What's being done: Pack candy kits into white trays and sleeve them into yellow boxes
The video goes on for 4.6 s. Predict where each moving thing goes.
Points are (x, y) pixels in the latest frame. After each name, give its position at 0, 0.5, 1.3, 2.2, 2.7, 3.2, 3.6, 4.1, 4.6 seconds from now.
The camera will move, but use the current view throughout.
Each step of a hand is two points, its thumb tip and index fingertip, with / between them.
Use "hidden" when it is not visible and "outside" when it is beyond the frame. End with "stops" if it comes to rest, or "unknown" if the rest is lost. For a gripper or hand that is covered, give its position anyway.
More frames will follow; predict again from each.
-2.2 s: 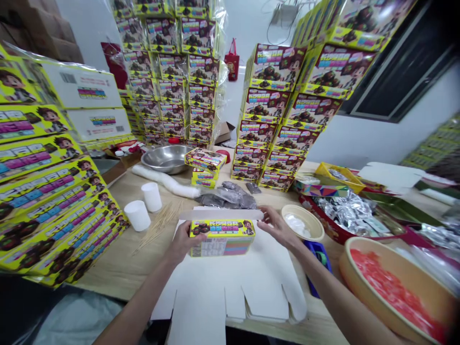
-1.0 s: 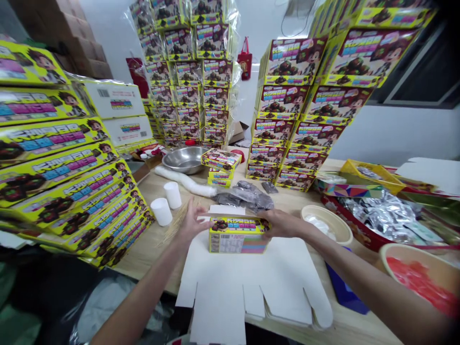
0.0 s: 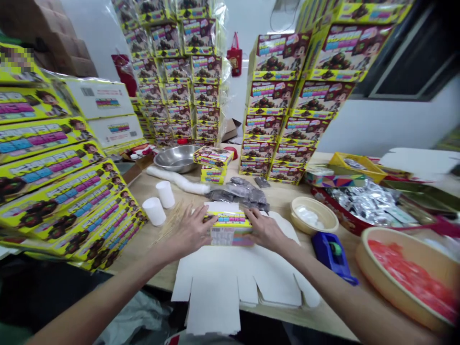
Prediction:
closed yellow candy box: (231, 227) (254, 231) (259, 231) (257, 230) (258, 234) (258, 235) (263, 240) (257, 233) (232, 209)
piece of clear tape: hidden hidden hidden hidden hidden (317, 293) (245, 247) hidden hidden
left hand: (210, 237)/(219, 220) (256, 231)/(269, 221) (264, 236)/(270, 226) (274, 231)/(269, 217) (251, 227)/(250, 218) (242, 232)/(245, 221) (244, 242)/(247, 234) (244, 242)/(244, 225) (202, 222)/(209, 204)
right hand: (243, 237)/(241, 212) (359, 270)/(355, 275) (352, 290)/(348, 294) (317, 263)/(315, 258) (352, 273)/(349, 272) (330, 283)/(327, 287) (248, 247)/(245, 257) (252, 251)/(249, 250) unknown

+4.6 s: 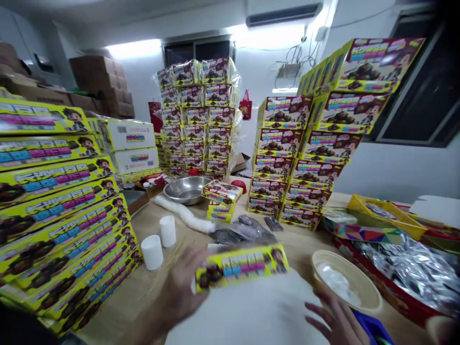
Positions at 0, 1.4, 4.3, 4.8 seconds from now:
closed yellow candy box: (241, 267) (223, 182) (217, 181) (218, 176)
left hand: (205, 281)/(215, 257) (209, 177)/(208, 184) (200, 171)/(208, 182) (206, 166)/(211, 172)

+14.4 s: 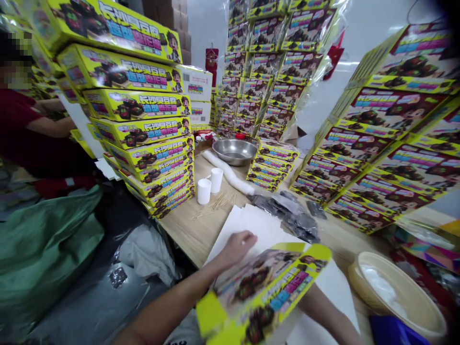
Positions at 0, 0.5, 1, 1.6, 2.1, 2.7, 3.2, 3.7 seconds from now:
open yellow box with white interior: hidden (279, 249) (269, 242) (266, 243) (272, 241) (281, 245) stops
dark gray candy packet: hidden hidden hidden hidden (364, 283) (271, 254) stops
left hand: (251, 235)/(249, 242) (215, 216)/(213, 217) (270, 245)/(268, 253) (244, 234)/(244, 228) (245, 236)/(252, 229) (215, 186)/(211, 180) unknown

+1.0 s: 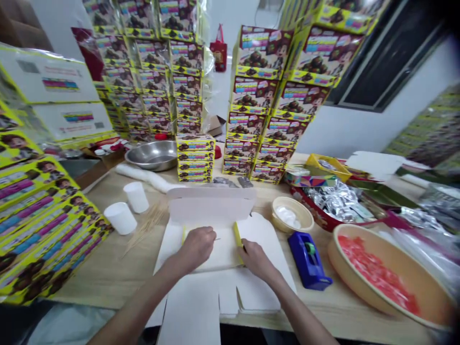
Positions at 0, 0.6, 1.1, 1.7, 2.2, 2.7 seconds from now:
dark gray candy packet: hidden hidden (278, 224) (220, 241) stops
left hand: (207, 240)/(209, 247) (185, 243)/(184, 236) (187, 243)/(193, 232) (129, 209)/(121, 205) unknown
right hand: (242, 247)/(241, 252) (253, 200)/(256, 195) (292, 224)/(292, 220) (230, 241)/(230, 242) (285, 216)/(284, 214) unknown

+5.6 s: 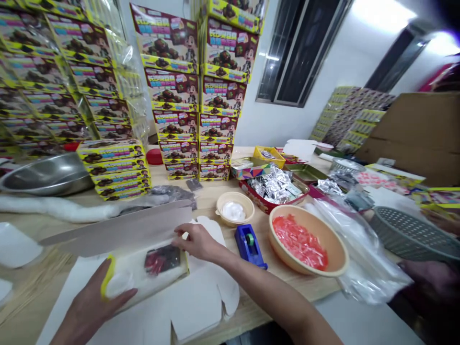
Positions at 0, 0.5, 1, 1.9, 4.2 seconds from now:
open yellow box with white interior: (140, 264) (149, 252) (161, 238) (147, 260) (147, 260)
right hand: (171, 243)/(172, 235) (268, 195)/(270, 190) (283, 180)/(287, 189) (234, 232)/(245, 241) (247, 237)/(248, 238)

